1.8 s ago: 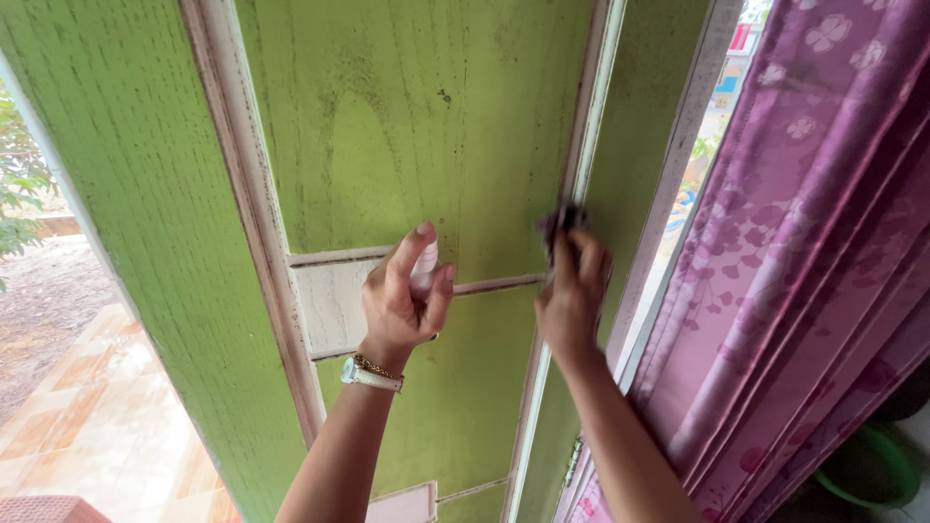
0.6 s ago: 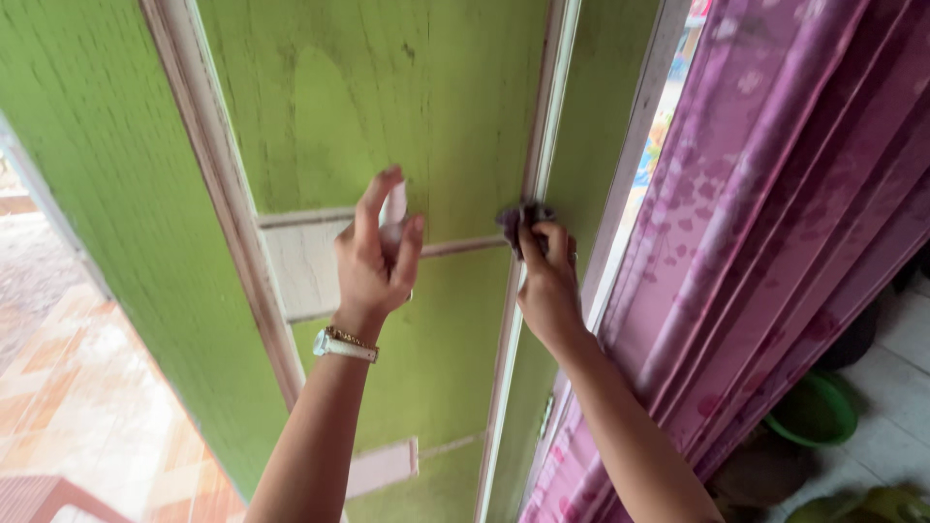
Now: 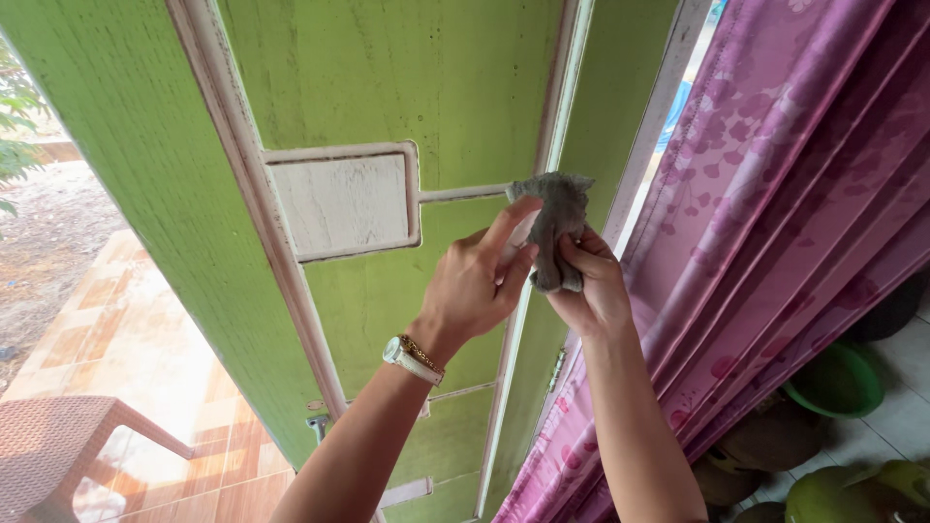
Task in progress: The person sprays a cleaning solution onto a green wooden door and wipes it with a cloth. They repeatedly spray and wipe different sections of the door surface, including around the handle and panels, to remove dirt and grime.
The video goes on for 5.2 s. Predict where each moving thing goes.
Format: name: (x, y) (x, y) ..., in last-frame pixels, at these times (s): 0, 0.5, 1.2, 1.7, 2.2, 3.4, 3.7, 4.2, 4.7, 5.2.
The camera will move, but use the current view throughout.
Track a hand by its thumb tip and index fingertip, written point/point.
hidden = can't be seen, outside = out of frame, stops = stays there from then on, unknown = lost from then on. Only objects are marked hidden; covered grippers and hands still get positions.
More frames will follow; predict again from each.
small white spray bottle: (520, 232) (499, 214) (517, 126) (510, 133) (515, 138) (506, 146) stops
grey cleaning cloth: (557, 218) (594, 164) (628, 69) outside hidden hidden (675, 1) outside outside outside
left hand: (532, 250)/(534, 194) (510, 227)/(508, 178) (529, 130)/(534, 69) (528, 130)/(528, 74) (532, 135)/(537, 83) stops
right hand: (566, 234)/(559, 217) (603, 184)/(614, 144) outside (646, 74)/outside outside outside (656, 100)/(651, 9) outside outside (701, 54)/outside

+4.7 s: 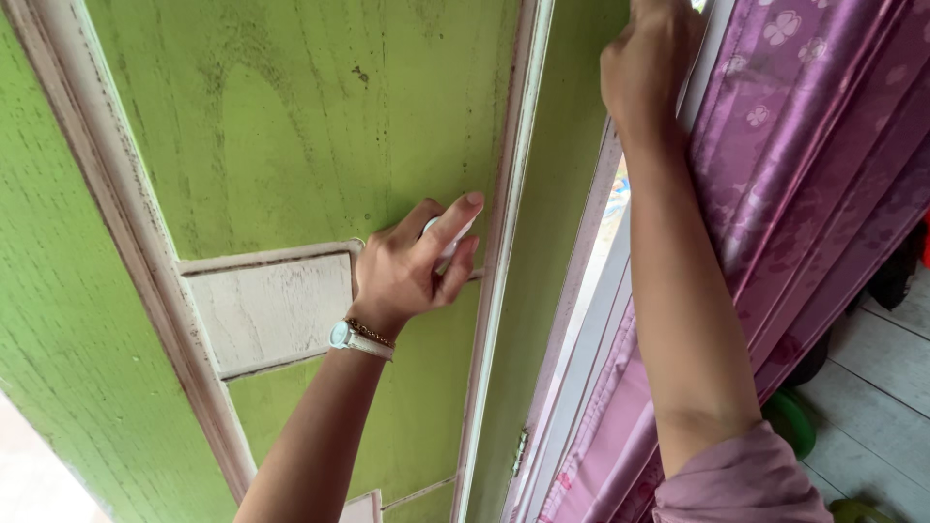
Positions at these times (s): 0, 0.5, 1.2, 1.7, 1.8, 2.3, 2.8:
small white spray bottle: (449, 241) (446, 242) (450, 237) (444, 238) (446, 239) (472, 256) (478, 265)
grey cleaning cloth: (604, 73) (616, 58) (628, 29) (577, 123) (591, 82) (566, 96) (576, 89)
left hand: (468, 232)/(474, 194) (466, 234)/(472, 192) (462, 233)/(465, 188) (459, 234)/(460, 190) (461, 236)/(463, 193) (499, 270)/(520, 246) (502, 283)/(528, 263)
right hand: (638, 36)/outside (606, 141)/(606, 65) (608, 109)/(622, 26) (561, 196)/(563, 128) (583, 161)/(580, 85) (579, 162)/(556, 97) (577, 163)/(557, 94)

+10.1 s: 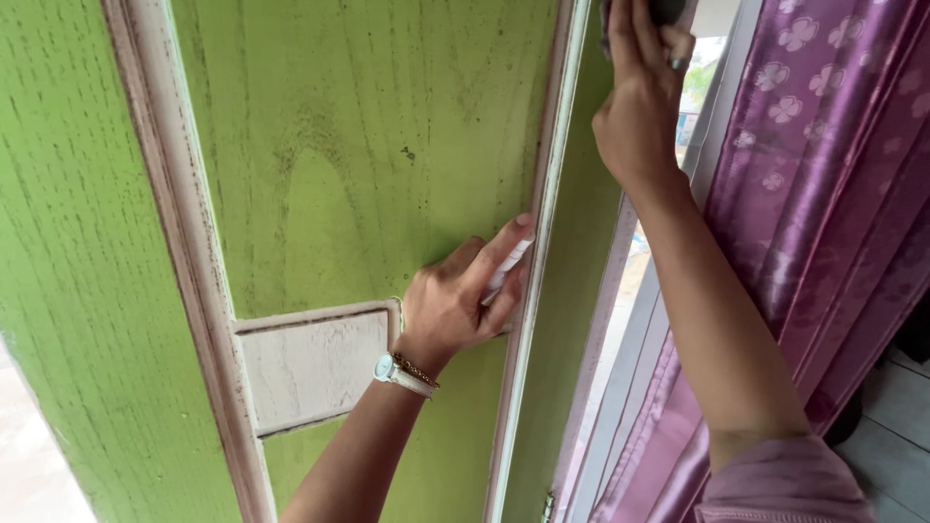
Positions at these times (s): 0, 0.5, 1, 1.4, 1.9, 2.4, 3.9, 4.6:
small white spray bottle: (504, 270) (494, 259) (466, 267) (420, 429) outside outside outside outside
grey cleaning cloth: (639, 15) (616, 12) (580, 198) (558, 317) outside outside outside outside
left hand: (520, 269)/(521, 216) (504, 270)/(499, 211) (476, 282)/(471, 222) (440, 447)/(412, 382) outside outside outside outside
right hand: (634, 76)/outside (610, 74)/outside (588, 115)/(563, 58) (568, 338)/(560, 315) outside outside outside outside

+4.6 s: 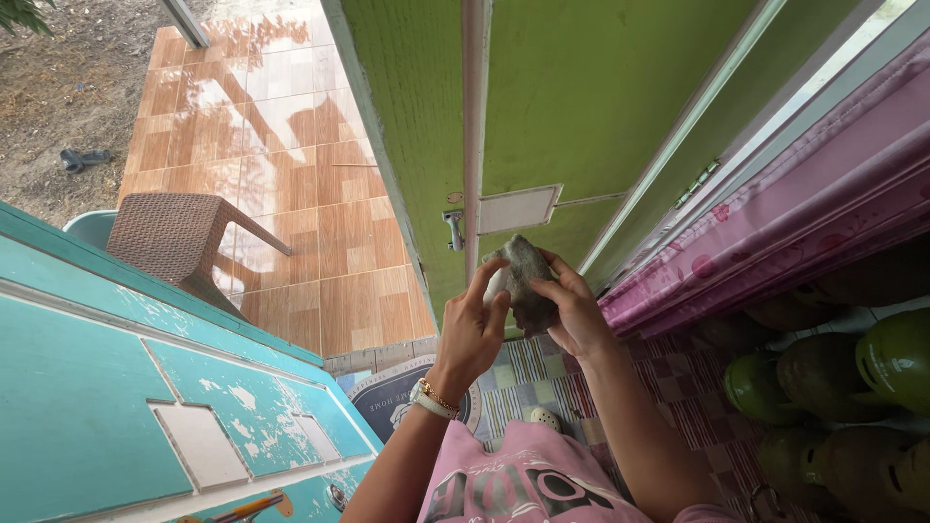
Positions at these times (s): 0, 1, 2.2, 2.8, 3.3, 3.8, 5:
small white spray bottle: (496, 283) (504, 267) (573, 218) (574, 224) (554, 229) stops
grey cleaning cloth: (529, 279) outside outside (742, 4) (766, 9) (742, 14) (704, 9)
left hand: (502, 294)/(506, 259) (515, 275)/(504, 239) (585, 221)/(573, 200) (583, 226)/(575, 211) (563, 231)/(551, 213) stops
right hand: (535, 278)/(526, 249) (748, 8)/outside (722, 53)/(745, 11) (702, 87)/(716, 38) (725, 94)/(730, 47) (706, 95)/(715, 45) (690, 85)/(692, 29)

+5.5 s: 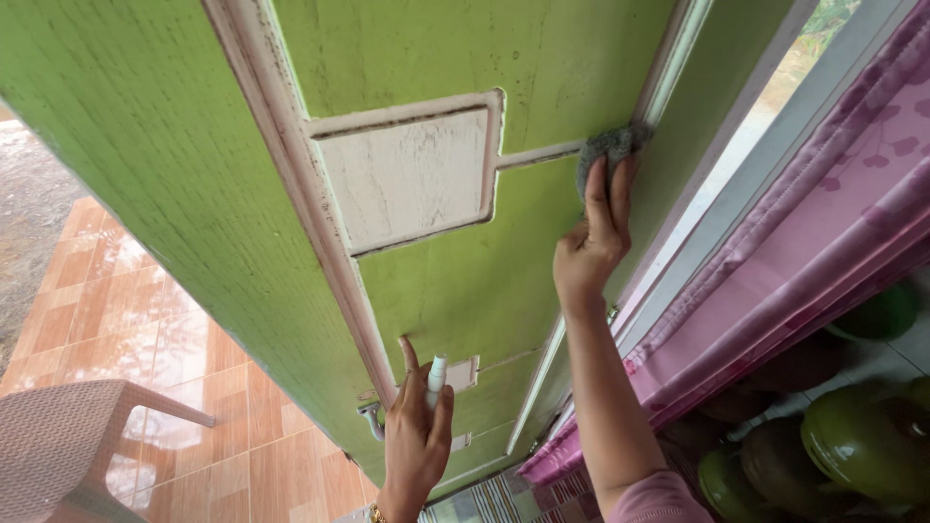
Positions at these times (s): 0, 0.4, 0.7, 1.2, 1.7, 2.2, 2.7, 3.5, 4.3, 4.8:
small white spray bottle: (436, 382) (434, 378) (436, 379) (433, 379) (440, 376) (439, 377) (440, 379) (433, 377) (432, 376) (416, 385)
grey cleaning cloth: (610, 151) (511, 201) (480, 258) (483, 268) (494, 251) (513, 237) (539, 203) (543, 156) (465, 256) (512, 199)
left hand: (444, 385)/(434, 360) (442, 384)/(431, 358) (441, 383)/(433, 360) (440, 382)/(420, 347) (445, 381)/(439, 362) (444, 383)/(438, 362) (445, 381)/(438, 361) (442, 384)/(434, 364) (439, 384)/(432, 365) (424, 389)/(414, 368)
right hand: (584, 224)/(578, 166) (529, 229)/(504, 214) (493, 275)/(472, 264) (488, 281)/(471, 271) (497, 280)/(481, 263) (522, 271)/(504, 253) (531, 256)/(513, 231) (530, 228)/(514, 194) (495, 266)/(473, 250) (510, 248)/(493, 223)

